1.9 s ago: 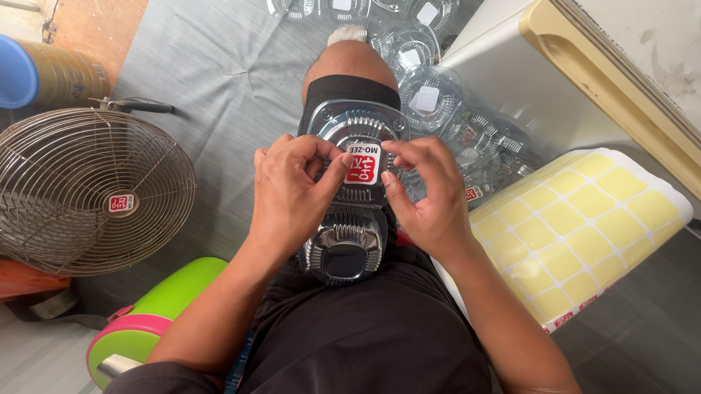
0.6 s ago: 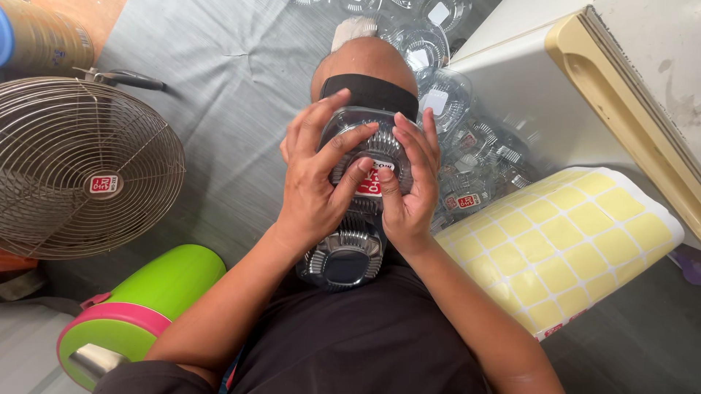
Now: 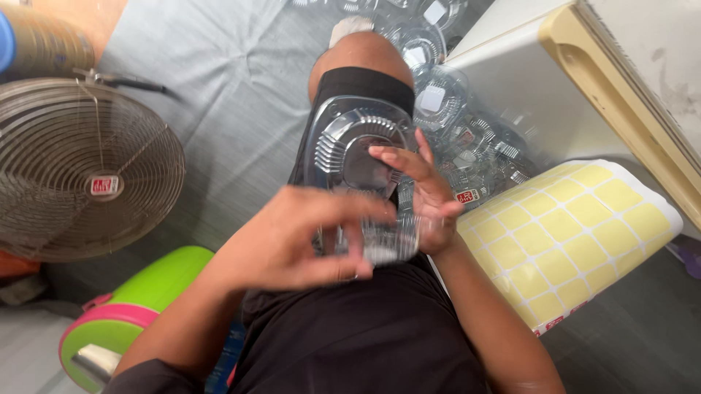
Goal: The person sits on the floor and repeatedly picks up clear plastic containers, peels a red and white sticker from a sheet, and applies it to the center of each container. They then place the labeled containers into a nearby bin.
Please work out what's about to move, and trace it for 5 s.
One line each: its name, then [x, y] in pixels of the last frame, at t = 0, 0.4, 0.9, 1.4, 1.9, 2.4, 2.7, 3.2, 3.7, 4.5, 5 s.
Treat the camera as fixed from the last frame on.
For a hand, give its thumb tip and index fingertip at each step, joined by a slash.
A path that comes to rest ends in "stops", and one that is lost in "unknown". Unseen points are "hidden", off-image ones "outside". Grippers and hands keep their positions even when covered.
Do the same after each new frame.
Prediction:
yellow sticker sheet: [564, 243] [564, 243] [564, 243] [564, 243] [564, 243] [526, 269] [541, 275] [534, 277] [535, 281] [540, 292] [576, 281]
clear plastic clamshell container: [367, 232] [351, 270] [361, 269] [390, 133] [491, 162] stops
clear plastic clamshell container: [356, 164] [350, 187] [377, 212] [361, 240] [378, 225] [388, 245] [375, 238] [364, 225] [370, 226] [367, 220] [413, 257]
red and white sticker: hidden hidden hidden [371, 122] [500, 153] stops
left hand: [362, 273]/[381, 223] [380, 327]/[398, 320] [411, 352]/[421, 350] [381, 135]/[372, 111] [402, 177]/[402, 139] [420, 196]/[415, 152] [405, 191]/[401, 150] [393, 173]/[385, 138] [402, 176]/[393, 142] [395, 173]/[385, 136] [444, 230]/[455, 191]
right hand: [458, 202]/[380, 160] [376, 205]/[369, 191] [360, 234]/[387, 192] [362, 230]/[360, 195] [612, 341]/[625, 341] [466, 351]/[509, 346] [567, 283]/[645, 297] [642, 289]/[669, 294] [662, 269]/[673, 261] [648, 309]/[660, 314] [577, 326]/[595, 324]

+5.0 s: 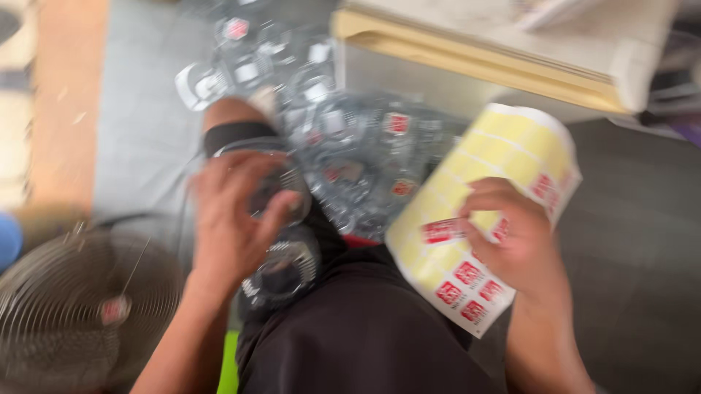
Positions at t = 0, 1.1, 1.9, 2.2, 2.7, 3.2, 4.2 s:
clear plastic clamshell container: [274, 230] [263, 214] [258, 218] [255, 219] [249, 223] [245, 226] [243, 227]
red and white sticker: [442, 231] [221, 180] [211, 183] [204, 184] [180, 196] [168, 203] [162, 199]
left hand: [291, 198]/[278, 165] [248, 184]/[244, 196] [262, 192]/[213, 153] [246, 180]/[222, 148] [249, 193]/[227, 168] [249, 196]/[223, 172] [240, 191]/[226, 175]
right hand: [460, 225]/[464, 215] [270, 175]/[282, 170] [268, 204]/[270, 151] [258, 174]/[253, 130] [246, 186]/[246, 151] [243, 189]/[247, 149] [236, 185]/[229, 155]

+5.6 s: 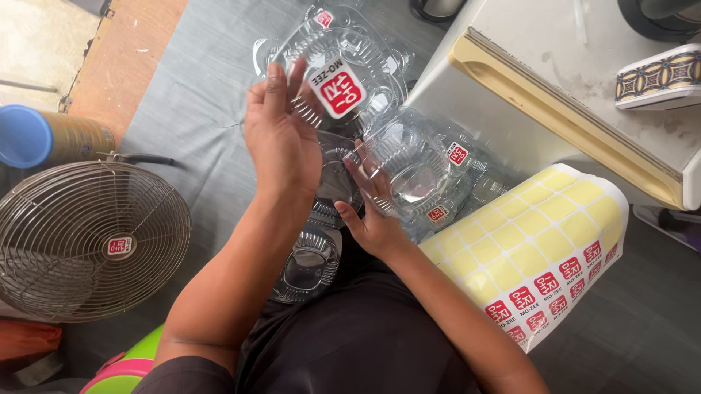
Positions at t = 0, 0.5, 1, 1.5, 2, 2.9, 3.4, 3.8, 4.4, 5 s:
yellow sticker sheet: [531, 252] [531, 252] [513, 262] [504, 258] [505, 258] [515, 263] [534, 243] stops
clear plastic clamshell container: [372, 120] [394, 137] hidden hidden hidden hidden hidden hidden hidden hidden
clear plastic clamshell container: [315, 219] [320, 221] [311, 223] [307, 225] [304, 222] [309, 221] [346, 215] [331, 211] [328, 209] [325, 213]
red and white sticker: hidden hidden [576, 251] [572, 248] [569, 246] [573, 246] [531, 272] [397, 262] [341, 185] [338, 186]
left hand: [269, 59]/[279, 70] [342, 167]/[335, 126] [328, 183]/[327, 149] [331, 184]/[325, 150] [330, 184]/[324, 151] [337, 183]/[328, 148] [391, 244]/[401, 204] [386, 260]/[377, 253] [329, 184]/[317, 193] [335, 181]/[311, 193]
right hand: [330, 199]/[344, 146] [350, 226]/[356, 178] [562, 288]/[587, 281] [577, 243]/[586, 238] [579, 240]/[583, 234] [574, 251]/[581, 254] [537, 280]/[547, 286] [408, 258]/[415, 245] [358, 193]/[370, 157] [342, 199]/[364, 158]

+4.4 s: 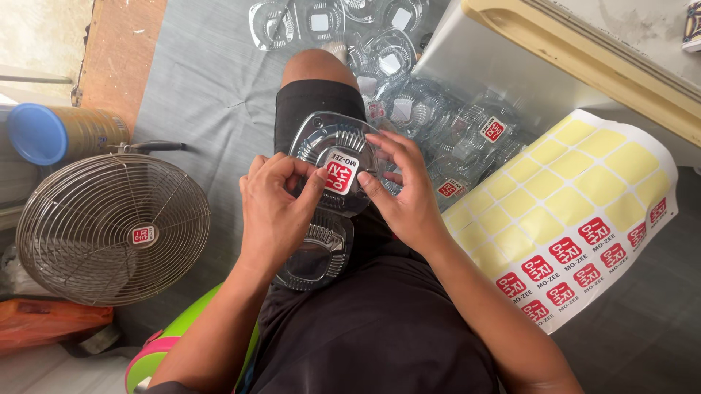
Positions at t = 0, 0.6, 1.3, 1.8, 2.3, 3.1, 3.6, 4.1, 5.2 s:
yellow sticker sheet: [564, 217] [564, 217] [564, 217] [564, 217] [564, 217] [564, 217] [564, 217] [564, 217] [534, 236]
clear plastic clamshell container: [326, 200] [324, 204] [322, 207] [324, 205] [330, 222] [409, 237] [403, 333] [385, 168] [400, 74]
clear plastic clamshell container: hidden hidden hidden hidden hidden hidden [478, 209] [644, 224] [299, 186]
red and white sticker: [340, 173] [338, 173] [339, 176] [342, 180] [349, 231] [394, 289] [380, 326] [387, 182] [411, 66]
left hand: [327, 172]/[315, 182] [332, 169]/[308, 184] [329, 182]/[296, 148] [335, 181]/[319, 140] [302, 202]/[301, 151] [364, 296]/[402, 182] [307, 380]/[308, 361] [348, 113]/[360, 125] [266, 177]/[248, 157]
right hand: [360, 179]/[371, 138] [344, 185]/[365, 140] [334, 191]/[365, 136] [346, 170]/[352, 135] [389, 206]/[375, 196] [457, 330]/[441, 224] [572, 159]/[562, 203] outside [585, 245]/[628, 235]

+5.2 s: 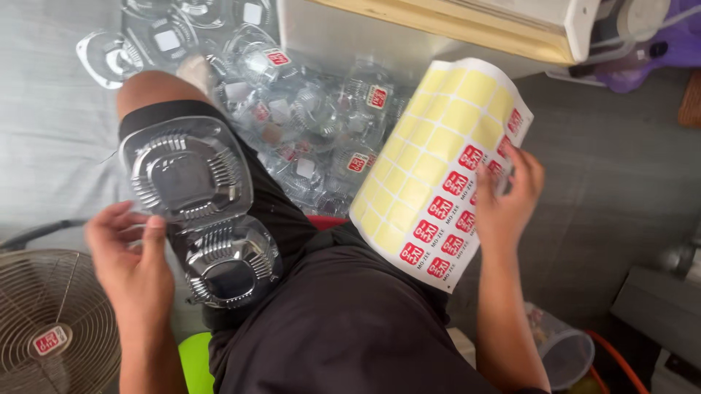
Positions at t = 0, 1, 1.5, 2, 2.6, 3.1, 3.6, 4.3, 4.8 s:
yellow sticker sheet: [440, 175] [441, 172] [435, 152] stops
clear plastic clamshell container: [203, 213] [207, 203] [207, 203] [207, 203] [228, 191] [228, 193] [229, 196] [247, 210] [310, 246]
red and white sticker: [472, 158] [470, 161] [397, 239] [247, 230] [202, 163] [206, 158] [209, 160] [241, 230] hidden
left hand: [157, 218]/[127, 205] [150, 217]/[102, 212] [295, 270]/[277, 250] [230, 231]/[223, 235] [180, 174]/[192, 188] [183, 168]/[189, 179] [184, 146]/[143, 168] [115, 193]/[162, 179] [234, 301]/[206, 288]
right hand: [481, 167]/[507, 145] [467, 177]/[475, 175] [417, 235]/[418, 224] [253, 211]/[252, 194] [199, 139]/[203, 90] [183, 141]/[189, 89] [191, 187]/[173, 85] [280, 209]/[260, 170] [323, 279]/[327, 266]

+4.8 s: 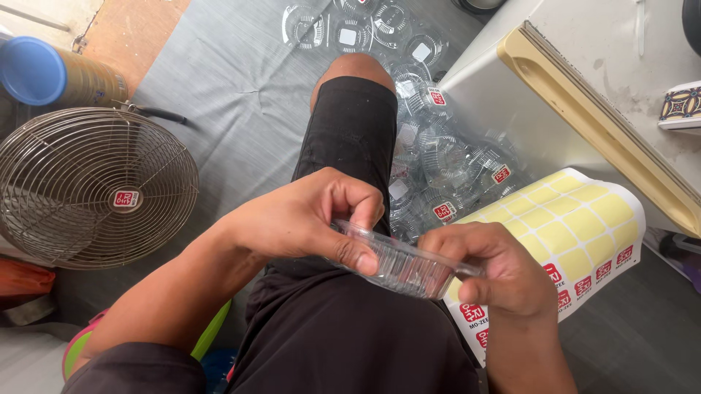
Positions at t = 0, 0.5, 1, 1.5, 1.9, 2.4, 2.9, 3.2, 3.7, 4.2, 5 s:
yellow sticker sheet: [548, 241] [548, 241] [548, 241] [548, 241] [548, 241] [526, 265] [532, 267] [534, 267] [536, 268] [536, 269] [600, 279]
clear plastic clamshell container: [405, 263] [452, 264] [416, 355] [429, 165] [467, 175] stops
clear plastic clamshell container: hidden hidden [569, 265] [627, 309] [469, 256] [430, 167] [437, 171] [439, 173] [443, 181] [444, 181] [498, 246]
red and white sticker: hidden hidden hidden [441, 147] [469, 170] stops
red and white sticker: [548, 278] [548, 278] [548, 278] [548, 278] [548, 278] [548, 278] [546, 286] [547, 285] [548, 286] [546, 296] [540, 287]
left hand: [372, 268]/[352, 245] [427, 298]/[468, 241] [380, 381]/[384, 361] [432, 107]/[425, 85] [445, 266]/[466, 223] [397, 172]/[395, 155] [406, 179]/[400, 159] [410, 183]/[404, 162] [413, 190]/[409, 171] [416, 189]/[414, 169] [507, 250]/[522, 187]
right hand: [458, 296]/[448, 288] [487, 341]/[520, 316] outside/[675, 310] outside [545, 251]/[519, 257] [532, 289]/[572, 293] [534, 289]/[566, 291] [536, 286]/[560, 288] [550, 289]/[563, 290] [531, 308]/[540, 310] [531, 274]/[538, 268]

